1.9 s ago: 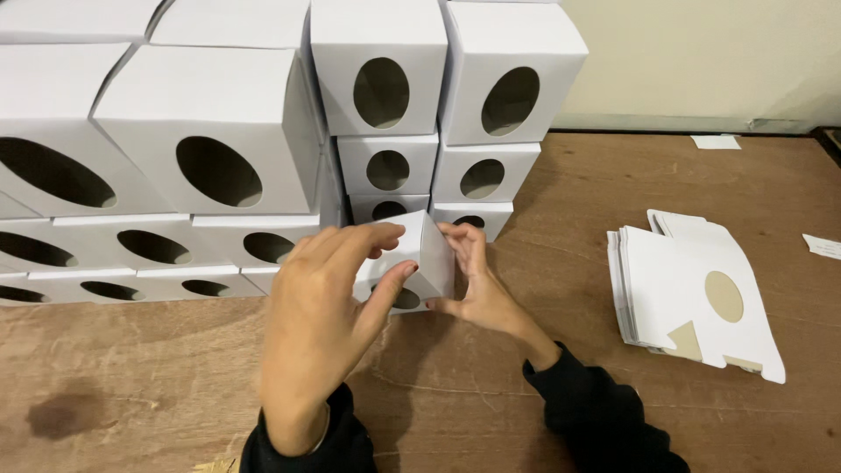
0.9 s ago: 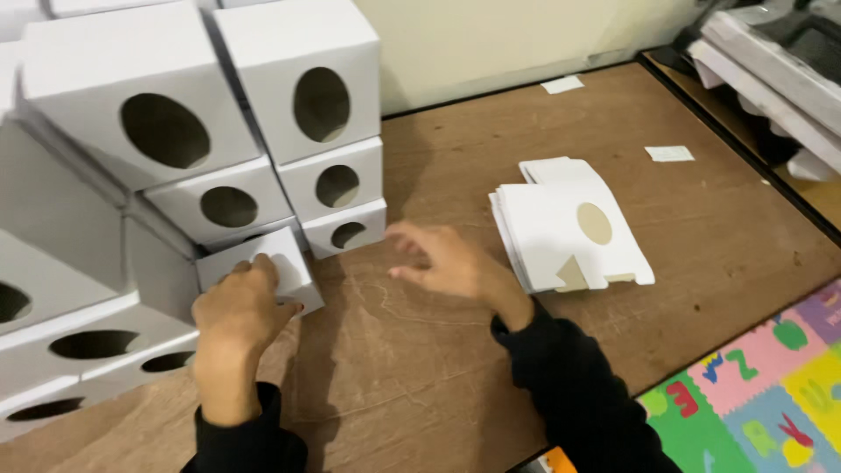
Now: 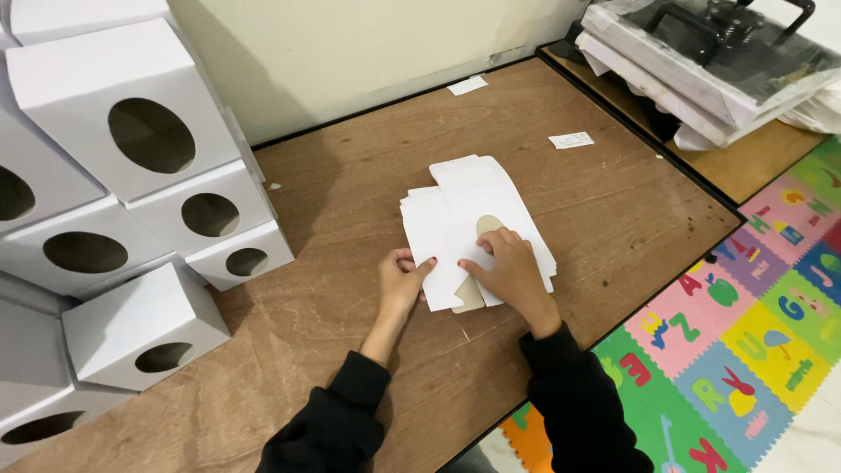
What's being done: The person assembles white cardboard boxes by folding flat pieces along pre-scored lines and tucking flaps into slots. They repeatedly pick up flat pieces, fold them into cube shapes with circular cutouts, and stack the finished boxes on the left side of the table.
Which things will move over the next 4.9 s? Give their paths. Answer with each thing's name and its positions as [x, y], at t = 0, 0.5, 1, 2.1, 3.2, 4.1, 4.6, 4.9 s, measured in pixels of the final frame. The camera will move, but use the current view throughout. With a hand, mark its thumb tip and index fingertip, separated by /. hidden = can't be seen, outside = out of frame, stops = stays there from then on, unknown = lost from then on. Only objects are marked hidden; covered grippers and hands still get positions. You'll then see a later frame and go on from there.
white cardboard box with round cutout: [476, 234] [490, 214] [292, 198] [235, 252] [239, 276] [195, 296] [155, 329] [164, 337]
left hand: [436, 266]/[418, 263] [439, 264]/[445, 257] [282, 328]/[284, 285] [144, 364]/[192, 270] [183, 381]/[149, 289] [129, 391]/[145, 364] [130, 370]/[122, 406] [147, 327]/[114, 387]
right hand: [465, 270]/[481, 254] [490, 244]/[504, 228] [300, 277]/[333, 206] [263, 335]/[248, 260] [334, 255]/[316, 229] [294, 320]/[306, 201] [252, 356]/[233, 251] [246, 367]/[226, 268]

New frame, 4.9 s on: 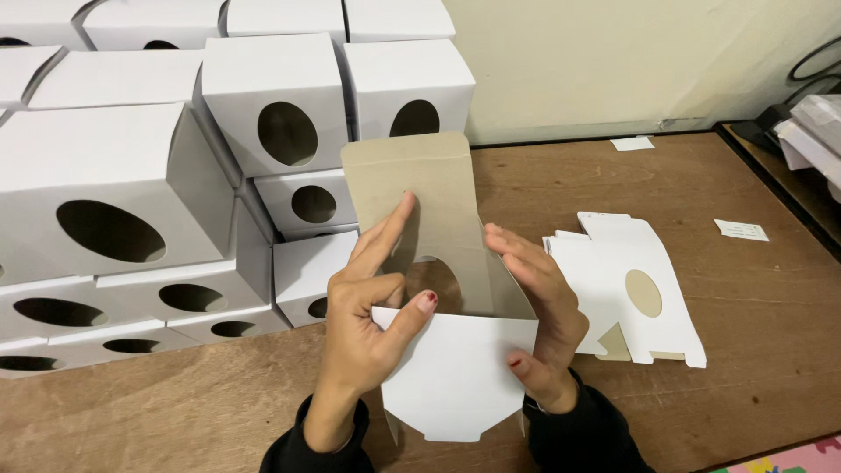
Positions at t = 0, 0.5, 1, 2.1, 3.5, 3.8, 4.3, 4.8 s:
white cardboard box with round cutout: [447, 309] [457, 341] [458, 334] [482, 381] [481, 387] [500, 385] [501, 326] [463, 381]
left hand: [434, 296]/[381, 333] [439, 274]/[444, 327] [438, 310]/[397, 358] [338, 260]/[399, 240] [464, 343]/[469, 344] [446, 341]/[460, 331] [479, 472]/[492, 323] [432, 304]/[435, 316]
right hand: [515, 360]/[507, 269] [516, 348]/[505, 296] [556, 295]/[516, 273] outside/[578, 442] [496, 336]/[472, 337] [529, 298]/[498, 324] [521, 245]/[525, 289] [497, 341]/[478, 296]

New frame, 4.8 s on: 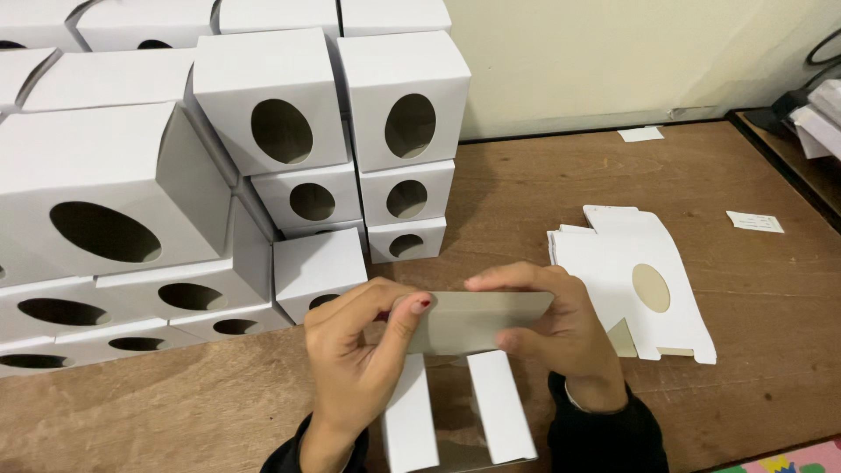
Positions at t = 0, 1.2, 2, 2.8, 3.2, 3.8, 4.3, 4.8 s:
white cardboard box with round cutout: [460, 381] [463, 380] [453, 278] [462, 290] [496, 325] [496, 304] [504, 349] [491, 348]
left hand: [426, 303]/[431, 315] [381, 322]/[394, 238] [499, 371]/[413, 228] [482, 388]/[423, 219] [482, 425]/[569, 322] [499, 370]/[442, 249] [429, 357]/[444, 291] [448, 358]/[453, 306]
right hand: [495, 340]/[476, 294] [522, 267]/[509, 244] [532, 336]/[543, 285] [510, 420]/[478, 321] [584, 373]/[552, 237] [531, 368]/[548, 274] [581, 354]/[553, 298] [518, 364]/[535, 341]

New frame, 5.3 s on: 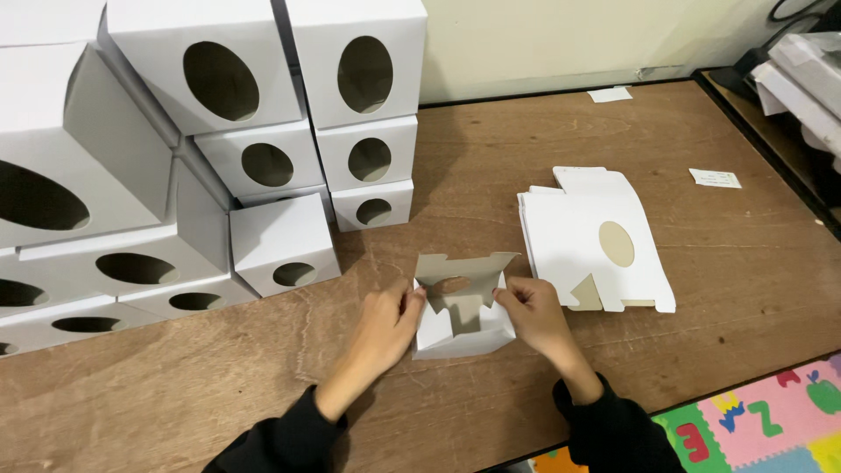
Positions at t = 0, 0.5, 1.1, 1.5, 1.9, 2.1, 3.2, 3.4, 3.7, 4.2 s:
white cardboard box with round cutout: [460, 310] [458, 312] [457, 318] [455, 325] [455, 321] [455, 322] [460, 255] [460, 256] [454, 257] [275, 199]
left hand: [428, 303]/[419, 325] [426, 331]/[382, 364] [409, 310]/[391, 331] [438, 292]/[445, 283] [437, 309]/[439, 289] [433, 293]/[439, 286] [442, 285]/[429, 254] [440, 290]/[415, 225] [437, 335]/[401, 213] [297, 278]/[313, 248]
right hand: [500, 297]/[513, 319] [494, 333]/[513, 356] [545, 280]/[545, 293] [479, 284]/[461, 280] [470, 298]/[465, 289] [472, 288]/[466, 284] [456, 280]/[463, 244] [453, 291]/[475, 237] [454, 332]/[466, 252] [319, 269]/[336, 170]

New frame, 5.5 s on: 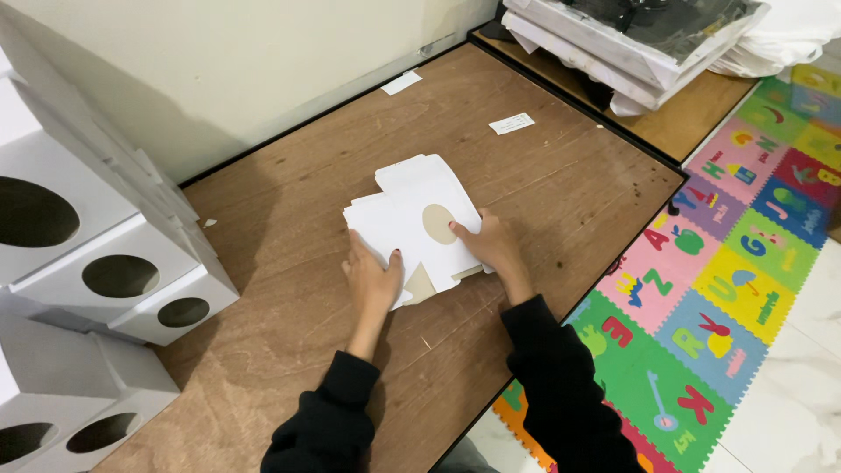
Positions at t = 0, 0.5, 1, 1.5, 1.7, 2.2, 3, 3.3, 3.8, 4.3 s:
white cardboard box with round cutout: [418, 229] [447, 229] [361, 231] [120, 309] [86, 335] [126, 283] [155, 343] [151, 293] [109, 342] [132, 351]
left hand: [398, 260]/[353, 241] [418, 269]/[384, 244] [336, 259]/[333, 255] [102, 379]/[111, 411] [89, 397]/[92, 425] [77, 387]/[107, 403] [147, 454]/[137, 357] [53, 386]/[84, 358] outside [137, 449]/outside
right hand: [451, 231]/[476, 224] [489, 235]/[507, 231] [432, 234]/[473, 183] [167, 357]/[199, 278] [173, 365]/[189, 299] [183, 351]/[195, 289] [197, 387]/[159, 354] [234, 255]/[242, 270] [217, 286]/[229, 179] [199, 294]/[175, 222]

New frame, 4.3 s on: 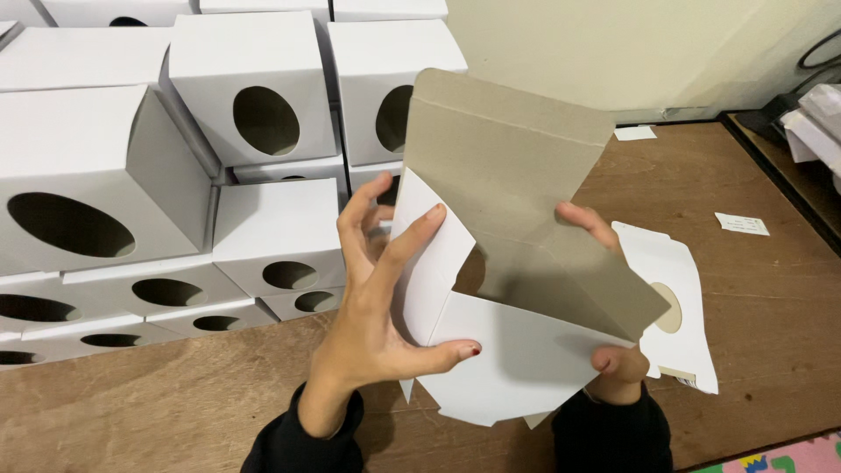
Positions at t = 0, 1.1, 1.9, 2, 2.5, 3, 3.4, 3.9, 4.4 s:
white cardboard box with round cutout: [506, 276] [470, 343] [498, 380] [497, 373] [485, 346] [494, 387] [505, 385] [501, 323] [482, 397]
left hand: [480, 354]/[442, 224] [400, 346]/[405, 373] [359, 258]/[425, 246] [426, 270]/[494, 337] [468, 399]/[482, 337] [472, 348]/[505, 337] [455, 324]/[500, 320] [463, 357]/[499, 347] [469, 336]/[488, 321]
right hand: [555, 257]/[555, 188] [560, 321]/[510, 340] outside/[643, 459] outside/[612, 448] [538, 380]/[515, 309] [515, 334]/[476, 319] [535, 298]/[496, 267] [521, 233]/[476, 247] [509, 371]/[505, 312]

